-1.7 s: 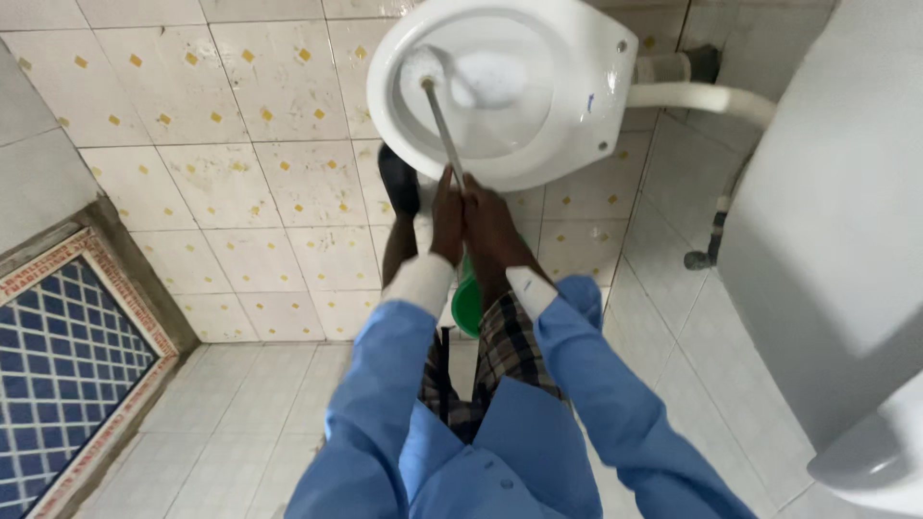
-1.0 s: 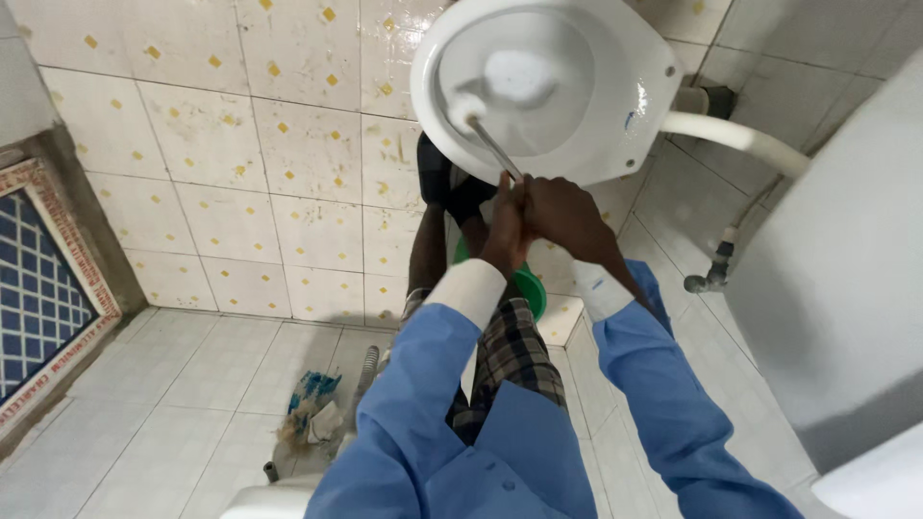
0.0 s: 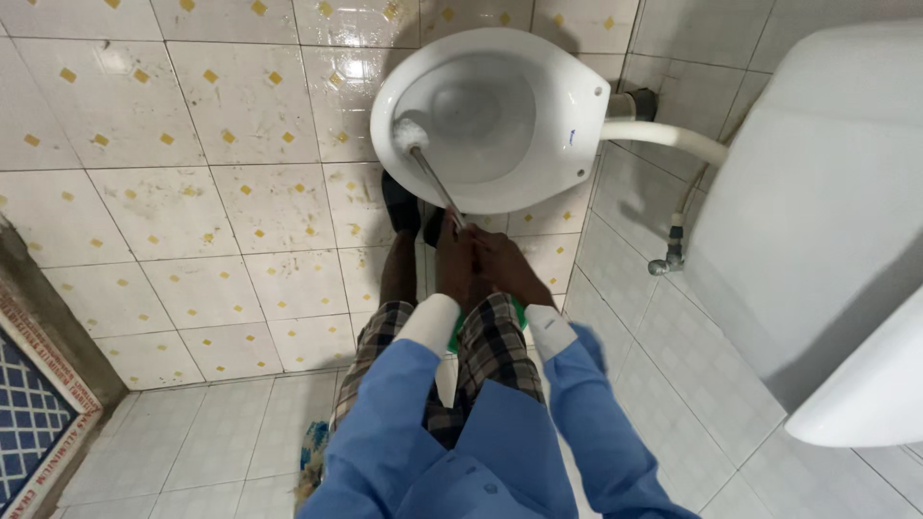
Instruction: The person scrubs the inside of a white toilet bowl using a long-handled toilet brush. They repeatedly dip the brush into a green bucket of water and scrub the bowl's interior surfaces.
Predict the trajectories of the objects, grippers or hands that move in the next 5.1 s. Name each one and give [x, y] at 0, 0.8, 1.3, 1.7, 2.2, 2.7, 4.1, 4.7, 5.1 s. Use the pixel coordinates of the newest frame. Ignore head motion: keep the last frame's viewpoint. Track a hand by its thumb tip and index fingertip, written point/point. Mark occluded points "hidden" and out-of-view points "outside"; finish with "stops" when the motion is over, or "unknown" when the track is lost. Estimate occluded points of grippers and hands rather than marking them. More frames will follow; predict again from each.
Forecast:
long-handled toilet brush with white bristles: [434, 180] [538, 170] [539, 185] [487, 196] [449, 163] [444, 178] [402, 166] [409, 152] [412, 152]
left hand: [468, 233]/[450, 212] [543, 183]/[557, 189] [562, 217]/[553, 203] [511, 209]/[516, 205] [480, 195]/[489, 189] [475, 224]/[481, 211] [421, 231]/[413, 201] [421, 218]/[414, 190] [430, 211]/[417, 184]
right hand: [471, 248]/[466, 236] [555, 228]/[568, 208] [573, 230]/[573, 223] [547, 231]/[535, 229] [502, 214]/[487, 197] [485, 227]/[477, 207] [432, 237]/[433, 213] [423, 226]/[422, 202] [437, 219]/[428, 198]

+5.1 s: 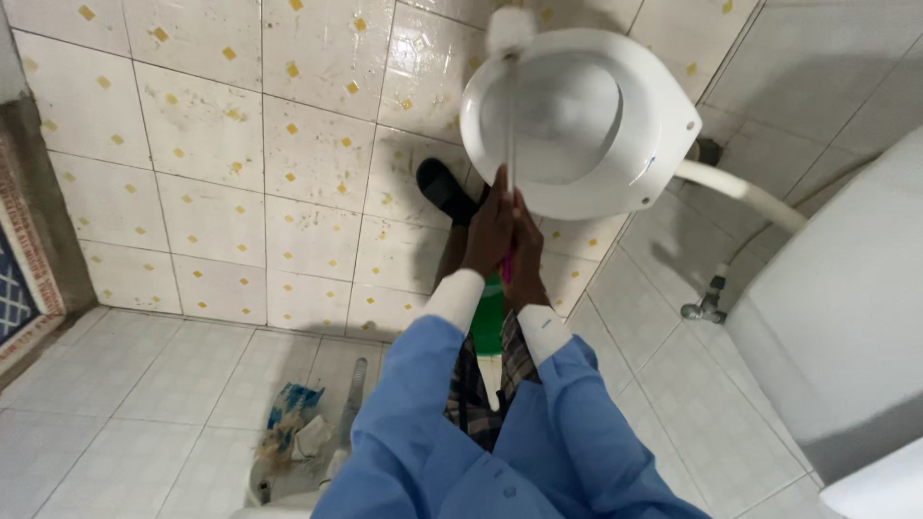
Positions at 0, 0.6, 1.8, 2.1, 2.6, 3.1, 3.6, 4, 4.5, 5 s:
long-handled toilet brush with white bristles: [511, 130] [613, 121] [563, 149] [557, 127] [556, 99] [551, 93] [575, 105] [587, 95] [613, 103] [623, 109]
left hand: [509, 194]/[502, 164] [564, 186]/[571, 153] [531, 206]/[538, 174] [513, 201]/[522, 163] [503, 155]/[521, 120] [495, 156]/[516, 113] [505, 160]/[527, 121] [521, 149]/[545, 114] [558, 157]/[579, 123] [566, 149]/[594, 119]
right hand: [519, 203]/[510, 181] [573, 193]/[554, 170] [524, 226]/[516, 205] [511, 221]/[508, 198] [510, 165]/[499, 140] [506, 163]/[494, 136] [527, 167]/[524, 140] [535, 161]/[525, 132] [563, 167]/[555, 145] [563, 162]/[561, 142]

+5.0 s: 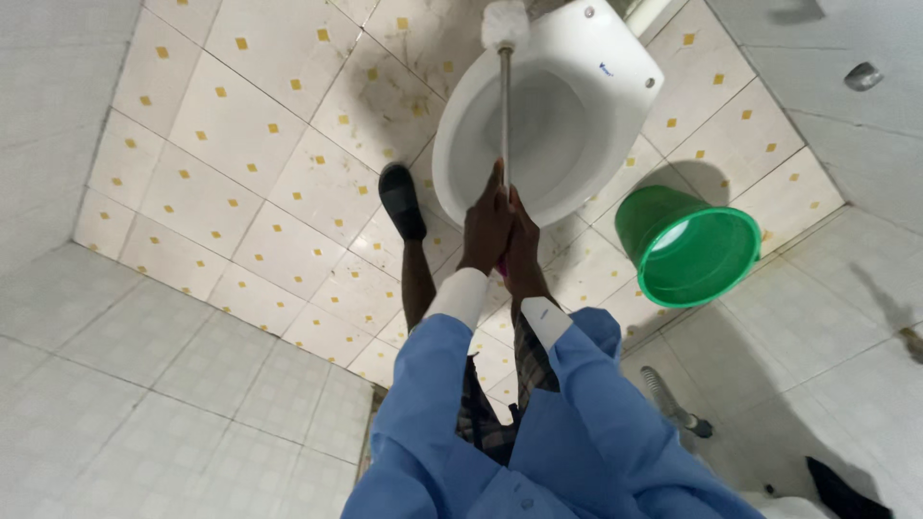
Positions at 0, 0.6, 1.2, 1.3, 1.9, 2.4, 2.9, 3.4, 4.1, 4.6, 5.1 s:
long-handled toilet brush with white bristles: [506, 123] [524, 109] [506, 95] [510, 93] [546, 91] [572, 121] [575, 126] [591, 128] [563, 111] [570, 127] [579, 118]
left hand: [509, 196]/[499, 158] [500, 188]/[504, 144] [481, 161]/[485, 119] [481, 155]/[490, 115] [498, 170]/[512, 123] [515, 194]/[532, 151] [524, 186]/[543, 149] [532, 184]/[549, 150] [504, 169]/[528, 130] [494, 163]/[522, 133] [494, 143]/[535, 118]
right hand: [517, 206]/[507, 187] [502, 199]/[497, 176] [481, 171]/[471, 148] [482, 165]/[476, 144] [502, 174]/[498, 151] [525, 195]/[522, 174] [521, 201]/[521, 183] [542, 200]/[541, 179] [506, 184]/[505, 165] [513, 170]/[506, 145] [501, 149]/[509, 137]

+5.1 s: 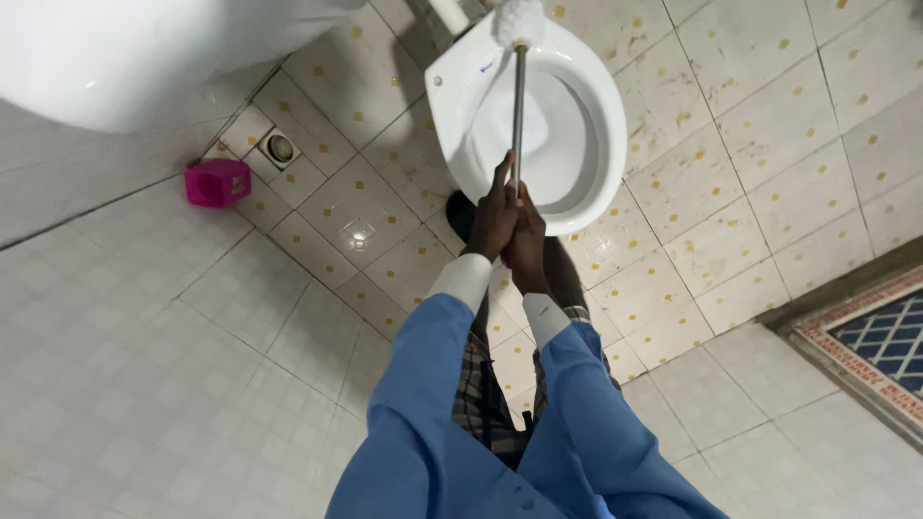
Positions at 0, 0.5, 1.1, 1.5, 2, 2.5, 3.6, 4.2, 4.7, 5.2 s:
long-handled toilet brush with white bristles: [518, 115] [543, 116] [519, 113] [537, 119] [549, 121] [559, 122] [552, 130] [508, 107] [518, 111] [544, 113]
left hand: [515, 201]/[506, 157] [524, 194]/[525, 157] [523, 184]/[517, 149] [535, 184]/[530, 154] [549, 193]/[542, 158] [558, 195]/[545, 160] [521, 190]/[518, 157] [495, 185]/[491, 141] [499, 187]/[501, 142] [508, 193]/[514, 145]
right hand: [519, 204]/[514, 185] [527, 206]/[523, 188] [530, 200]/[527, 181] [542, 202]/[533, 184] [557, 207]/[550, 186] [562, 209]/[553, 193] [522, 206]/[520, 188] [502, 196]/[494, 180] [501, 194]/[495, 176] [511, 194]/[509, 174]

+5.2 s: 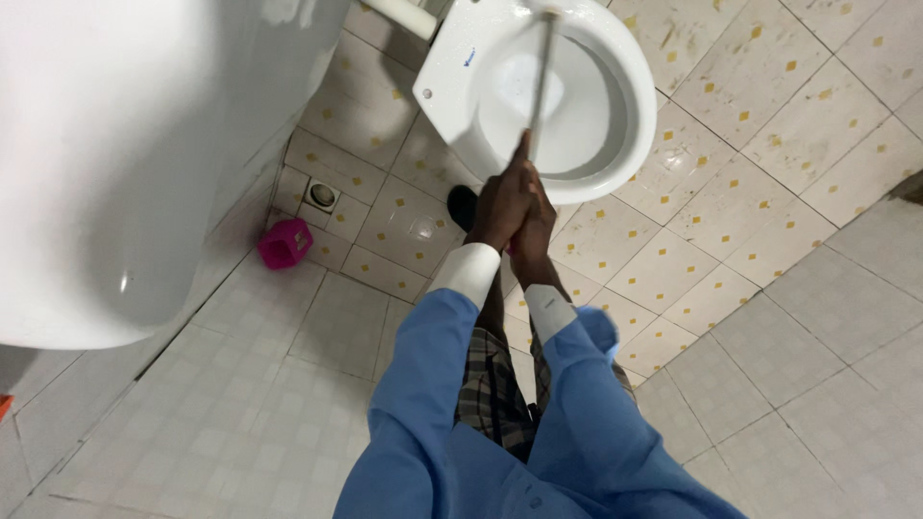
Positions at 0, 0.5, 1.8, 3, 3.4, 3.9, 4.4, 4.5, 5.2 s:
long-handled toilet brush with white bristles: [539, 89] [583, 95] [577, 100] [555, 96] [559, 96] [608, 129] [612, 144] stops
left hand: [530, 183]/[520, 133] [557, 180]/[555, 132] [538, 165]/[549, 133] [511, 159]/[522, 127] [519, 170]/[526, 127] [549, 198]/[569, 150] [554, 192]/[571, 160] [553, 195]/[570, 160] [557, 202]/[576, 166]
right hand: [532, 186]/[525, 163] [558, 185]/[548, 170] [538, 189]/[537, 171] [512, 177]/[518, 158] [525, 184]/[522, 163] [561, 196]/[555, 177] [555, 205]/[558, 183] [557, 205]/[561, 183] [562, 213]/[559, 194]

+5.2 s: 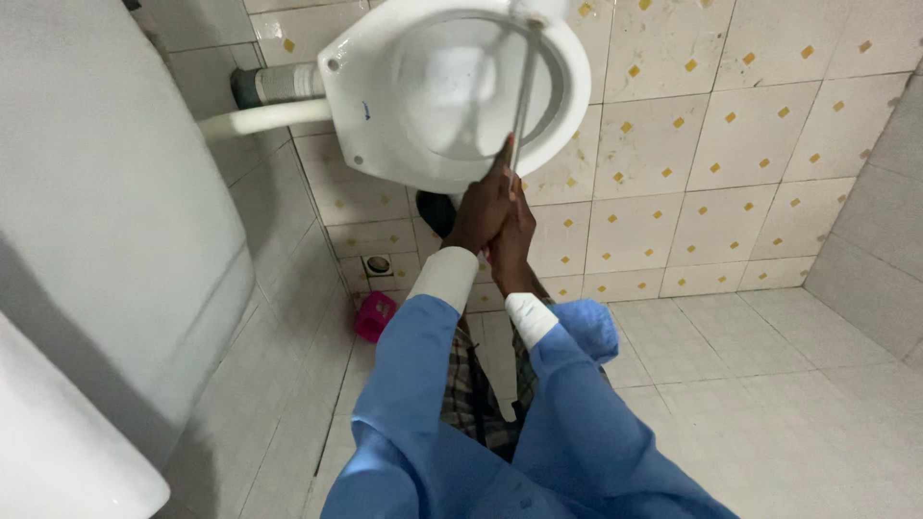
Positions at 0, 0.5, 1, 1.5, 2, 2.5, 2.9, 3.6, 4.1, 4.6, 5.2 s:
long-handled toilet brush with white bristles: [524, 95] [557, 127] [554, 147] [550, 164] [538, 147] [469, 198] [517, 184] [557, 171] [522, 222] [506, 246] [440, 267]
left hand: [510, 182]/[506, 138] [530, 192]/[534, 148] [517, 212]/[528, 165] [503, 224]/[515, 178] [498, 196]/[507, 169] [448, 251]/[451, 227] [477, 253]/[481, 233] [501, 231]/[503, 219] [484, 279]/[487, 257] [477, 301]/[476, 283] [452, 323]/[453, 292]
right hand: [511, 194]/[505, 174] [532, 208]/[527, 189] [519, 220]/[515, 200] [503, 228]/[507, 206] [492, 215]/[497, 195] [437, 271]/[445, 252] [468, 265]/[480, 250] [508, 255]/[520, 239] [481, 303]/[500, 284] [472, 329]/[495, 308] [447, 339]/[450, 315]

